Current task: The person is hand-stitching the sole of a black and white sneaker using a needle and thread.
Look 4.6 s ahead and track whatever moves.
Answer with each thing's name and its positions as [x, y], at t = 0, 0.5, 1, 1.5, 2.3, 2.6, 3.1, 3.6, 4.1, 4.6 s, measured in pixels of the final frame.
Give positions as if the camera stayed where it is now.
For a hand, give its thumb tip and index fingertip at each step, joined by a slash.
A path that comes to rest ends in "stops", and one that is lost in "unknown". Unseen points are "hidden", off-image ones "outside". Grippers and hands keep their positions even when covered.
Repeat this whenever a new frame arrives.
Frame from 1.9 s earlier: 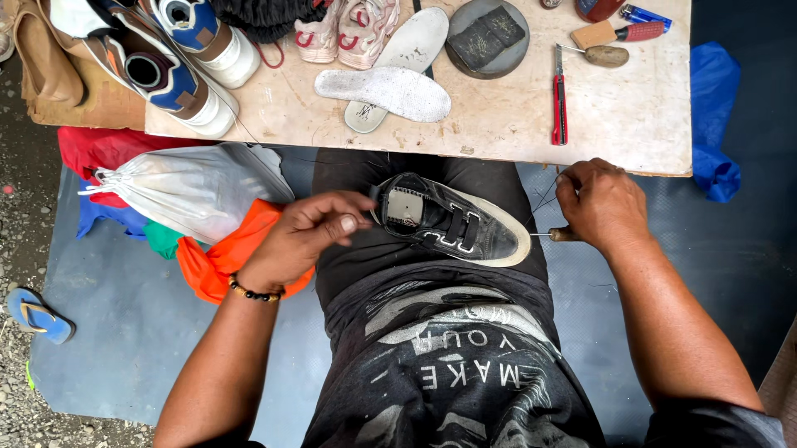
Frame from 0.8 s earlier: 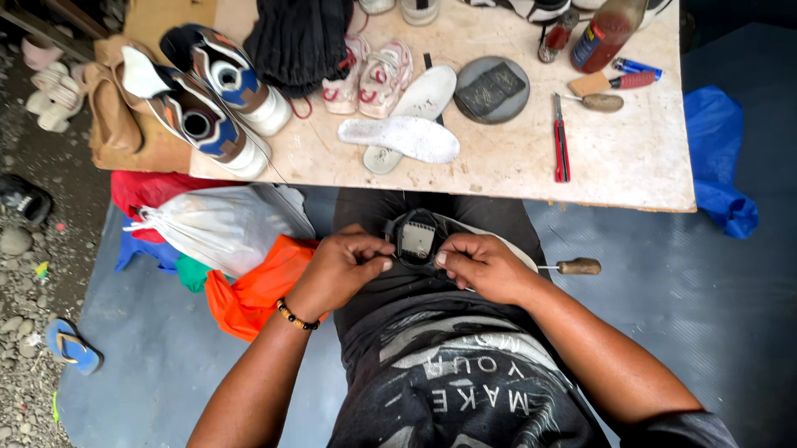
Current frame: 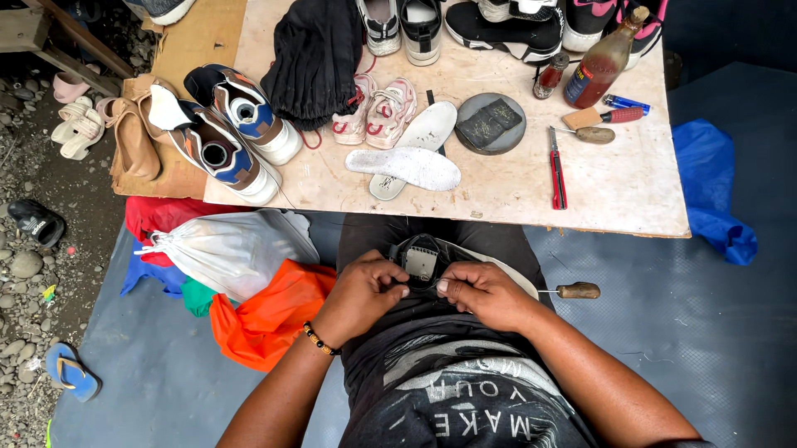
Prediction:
black and white sneaker: [455, 269] [455, 263] [451, 263] [452, 262] [456, 264] [453, 266] [449, 278] [458, 270] [475, 295] [483, 306]
wooden-handled stitching awl: [573, 290] [573, 290] [573, 290] [573, 290] [573, 290] [573, 290] [573, 290] [573, 290] [573, 290] [586, 328]
left hand: [409, 290]/[410, 278] [425, 288]/[427, 274] [411, 291]/[412, 293] [407, 286]/[409, 284] [416, 279]/[422, 274] [419, 273]/[422, 267] [409, 260]/[416, 255] [445, 283]/[439, 291] [464, 295]/[448, 297] [471, 298]/[460, 300]
right hand: [439, 282]/[440, 294] [434, 286]/[439, 299] [431, 286]/[443, 301] [428, 288]/[437, 300] [427, 291]/[440, 302] [438, 283]/[428, 279] [456, 267]/[439, 253] [452, 299]/[455, 294] [495, 312]/[491, 303] [576, 338]/[578, 331]

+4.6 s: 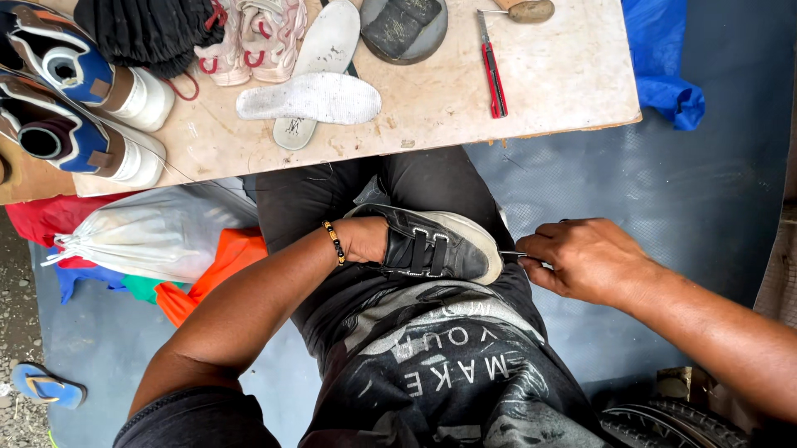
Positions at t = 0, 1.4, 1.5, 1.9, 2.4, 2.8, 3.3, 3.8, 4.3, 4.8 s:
black and white sneaker: [430, 245] [412, 210] [410, 209] [411, 209] [409, 203] [410, 202] [410, 202] [410, 202] [410, 202] [419, 206]
wooden-handled stitching awl: [533, 255] [516, 204] [520, 198] [516, 200] [510, 202] [524, 202] [525, 202] [602, 215] [509, 192] [619, 173]
thin black thread: hidden hidden hidden hidden hidden [486, 196] [486, 201] [534, 186] [489, 202] [528, 197]
left hand: [417, 237]/[405, 242] [394, 202]/[394, 199] [390, 204]/[391, 201] [380, 205]/[381, 198] [333, 202]/[334, 189] [291, 200]/[287, 186] [323, 209]/[319, 198] [317, 200]/[312, 200] [332, 207]/[335, 211] [373, 204]/[366, 189]
right hand: [525, 265]/[527, 255] [484, 219]/[530, 206] [484, 217]/[537, 204] [514, 207]/[509, 222] [474, 214]/[494, 210] [511, 206]/[508, 192] [524, 206]/[520, 198] [605, 209]/[589, 201] [496, 200]/[485, 193] [613, 174]/[610, 196]

